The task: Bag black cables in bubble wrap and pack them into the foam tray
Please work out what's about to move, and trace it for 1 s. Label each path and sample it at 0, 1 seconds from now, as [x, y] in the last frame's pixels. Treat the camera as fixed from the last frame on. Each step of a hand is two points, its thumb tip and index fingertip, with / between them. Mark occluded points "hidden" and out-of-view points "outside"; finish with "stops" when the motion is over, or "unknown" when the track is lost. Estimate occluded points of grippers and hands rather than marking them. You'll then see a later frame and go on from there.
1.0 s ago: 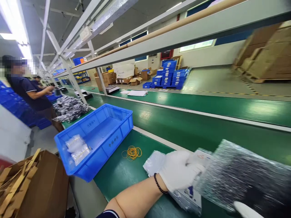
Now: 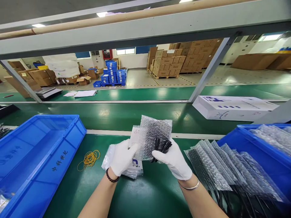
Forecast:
left hand: [138, 143]/[137, 150] [136, 141]/[135, 140]

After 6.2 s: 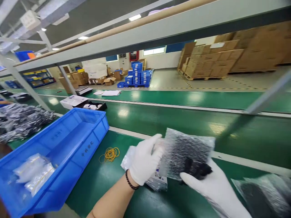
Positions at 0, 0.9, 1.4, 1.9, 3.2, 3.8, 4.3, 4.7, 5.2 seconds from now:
black cable in bubble wrap bag: [188, 156] [185, 151] [186, 151] hidden [199, 142] [155, 102] hidden hidden hidden
bagged white instruction leaflet: [160, 151] [165, 147] [160, 146] [160, 145] [134, 110] [143, 113] [153, 113] [161, 115] [175, 115]
left hand: [158, 147]/[159, 135] [162, 152]/[164, 141] [166, 162]/[160, 166] [165, 161]/[161, 165] [133, 108]/[131, 108] [143, 110]/[138, 112] [150, 108]/[147, 109] [155, 107]/[153, 108] [162, 101]/[161, 99]
right hand: [178, 169]/[182, 152] [183, 167]/[182, 144] [183, 168]/[184, 146] unknown

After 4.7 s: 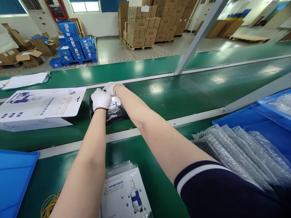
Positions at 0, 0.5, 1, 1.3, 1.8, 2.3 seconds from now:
bagged white instruction leaflet: [115, 102] [135, 104] stops
bagged white instruction leaflet: [125, 195] [125, 195] [125, 195] [133, 171] [160, 206] [162, 186]
black cable in bubble wrap bag: hidden hidden [223, 167] [223, 167] [223, 167] [240, 187]
left hand: [106, 91]/[104, 92] [110, 81]/[108, 77] outside/[33, 217] outside outside/[154, 206] [171, 199]/[165, 178]
right hand: [108, 94]/[108, 91] [120, 93]/[120, 81] [120, 187]/[120, 143] [139, 167]/[137, 158] [203, 173]/[195, 170] [242, 172]/[249, 184]

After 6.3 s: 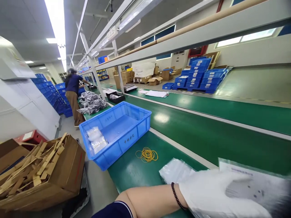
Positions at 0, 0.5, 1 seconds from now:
bagged white instruction leaflet: [255, 185] [251, 182] [234, 185]
left hand: [267, 217]/[263, 177] [245, 189]/[227, 166] [236, 185]/[237, 175]

